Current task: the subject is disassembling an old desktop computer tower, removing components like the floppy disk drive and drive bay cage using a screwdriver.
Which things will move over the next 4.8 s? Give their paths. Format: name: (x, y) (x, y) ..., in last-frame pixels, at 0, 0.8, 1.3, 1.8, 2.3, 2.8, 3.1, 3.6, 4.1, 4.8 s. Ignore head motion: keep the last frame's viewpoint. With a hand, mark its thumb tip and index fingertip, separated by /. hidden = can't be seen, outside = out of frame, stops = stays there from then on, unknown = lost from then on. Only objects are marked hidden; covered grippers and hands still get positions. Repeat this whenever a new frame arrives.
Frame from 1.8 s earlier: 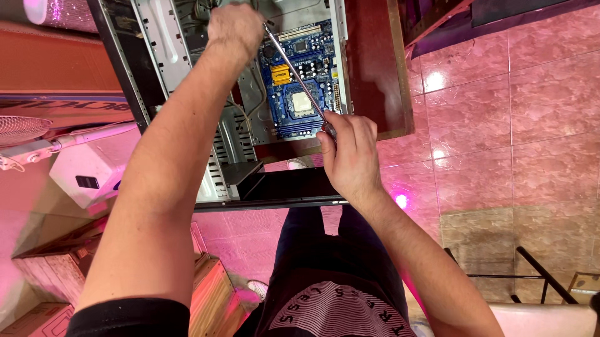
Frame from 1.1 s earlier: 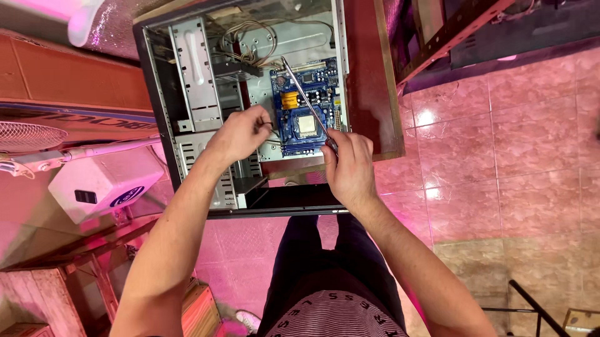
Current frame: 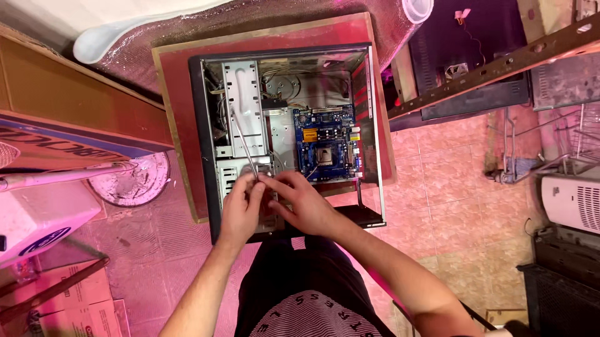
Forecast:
red-handled screwdriver: (249, 157) (224, 149) (225, 146) (227, 148) (224, 146) (221, 162) (211, 158) (216, 160) (220, 157) (235, 148)
left hand: (260, 185)/(258, 176) (221, 172)/(216, 163) (222, 171)/(217, 162) (220, 171)/(217, 163) (222, 168)/(217, 159) (208, 178)/(205, 165) (196, 172)/(198, 164) (205, 174)/(203, 165) (207, 172)/(205, 163) (223, 161)/(222, 160)
right hand: (271, 203)/(262, 180) (306, 136)/(303, 121) (307, 119)/(303, 119) (305, 119)/(294, 115) (304, 122)/(297, 120) (281, 153)/(277, 143) (260, 139)/(255, 140) (260, 143)/(257, 147) stops

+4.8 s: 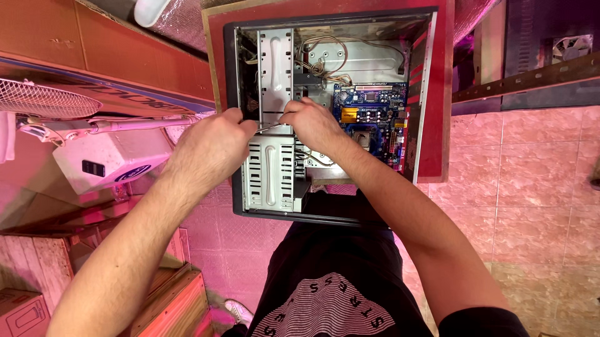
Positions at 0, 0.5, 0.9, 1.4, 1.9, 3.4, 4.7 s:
red-handled screwdriver: (255, 131) (259, 121) (247, 126) (250, 132) (262, 120) (246, 134) (262, 131)
left hand: (242, 144)/(242, 142) (252, 135)/(248, 122) (246, 135)/(241, 128) (260, 142)/(228, 140) (258, 106)/(228, 110) (253, 129)/(220, 143) (236, 148)/(251, 123)
right hand: (295, 123)/(289, 126) (264, 134)/(264, 117) (257, 128)/(260, 128) (257, 141)/(257, 133) (256, 141)/(260, 122) (255, 149)/(260, 137) (259, 148)/(253, 147)

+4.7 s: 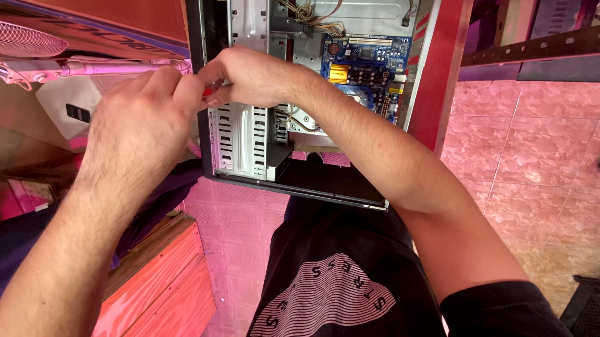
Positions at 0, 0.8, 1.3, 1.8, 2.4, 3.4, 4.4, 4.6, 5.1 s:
red-handled screwdriver: (210, 89) (207, 89) (205, 92) (206, 88) (203, 89) (264, 48) (414, 94) (399, 108) (341, 164)
left hand: (176, 109)/(193, 78) (216, 103)/(161, 100) (208, 115)/(169, 104) (210, 111)/(185, 85) (174, 104)/(171, 101) (236, 95)/(227, 86) (257, 84)/(248, 75) (244, 89)/(242, 86) (298, 158)/(295, 148)
right hand: (208, 110)/(200, 109) (205, 110)/(200, 86) (212, 84)/(210, 91) (212, 105)/(214, 90) (208, 103)/(197, 96) (239, 73)/(246, 59) (404, 92)/(389, 86) (396, 97)/(376, 89) (310, 165)/(308, 151)

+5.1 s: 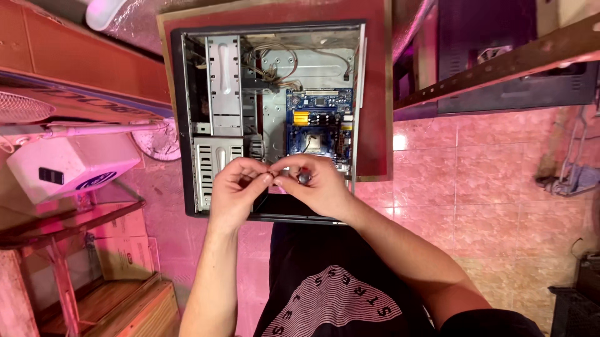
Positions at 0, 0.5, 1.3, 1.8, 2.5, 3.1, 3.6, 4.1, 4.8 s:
red-handled screwdriver: (303, 176) (325, 230) outside outside outside (389, 214) (234, 251) (237, 133) (220, 52)
left hand: (269, 177)/(266, 169) (297, 208)/(292, 205) (361, 163)/(346, 141) (344, 160)/(331, 158) (360, 164)/(348, 167) (312, 236)/(305, 219) (238, 232)/(245, 220) (196, 173)/(188, 162) (197, 154)/(185, 137)
right hand: (279, 179)/(276, 168) (307, 237)/(307, 229) outside outside outside (361, 232)/(350, 232) (238, 300)/(224, 266) (240, 156)/(234, 138) (214, 75)/(210, 50)

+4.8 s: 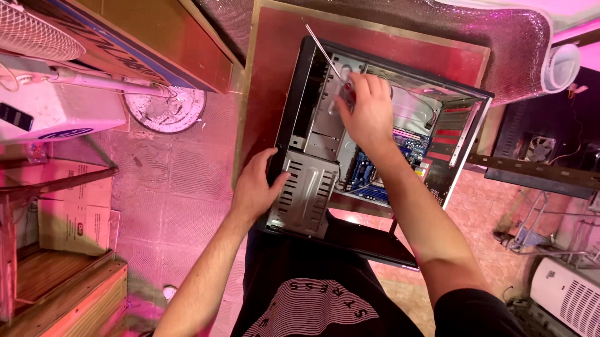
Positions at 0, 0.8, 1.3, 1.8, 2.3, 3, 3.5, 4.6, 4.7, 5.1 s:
red-handled screwdriver: (341, 79) (357, 89) stops
left hand: (287, 175)/(276, 152) (277, 146)/(283, 136) (290, 150)/(294, 143) (295, 152)/(291, 142) (299, 147)/(286, 143) (287, 147)/(275, 143) (288, 144)/(282, 142) stops
right hand: (335, 102)/(348, 80) (345, 142)/(349, 149) (346, 145)/(349, 153) (365, 153)/(360, 154) (341, 154)/(339, 146) (333, 148)/(331, 145) (330, 149)/(329, 152) (339, 148)/(344, 154) (338, 148)/(343, 154) (350, 152)/(346, 148)

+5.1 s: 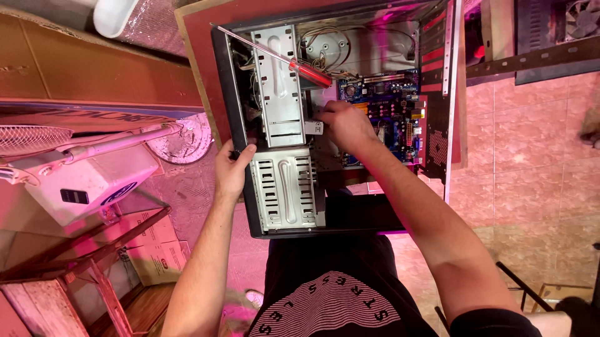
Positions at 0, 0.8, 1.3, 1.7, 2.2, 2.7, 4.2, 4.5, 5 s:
silver floppy-style drive with cable: (311, 127) (329, 127) (351, 136) (305, 177) (286, 193) (230, 216) outside outside outside
left hand: (254, 147)/(248, 147) (253, 147)/(247, 151) (276, 152)/(267, 142) (277, 180)/(279, 161) (258, 206)/(264, 182) (200, 258)/(204, 235) outside outside outside
right hand: (327, 126)/(321, 123) (357, 134)/(349, 126) (381, 155)/(372, 141) (347, 184)/(340, 173) (342, 170)/(339, 142) (381, 188)/(386, 176) outside outside outside

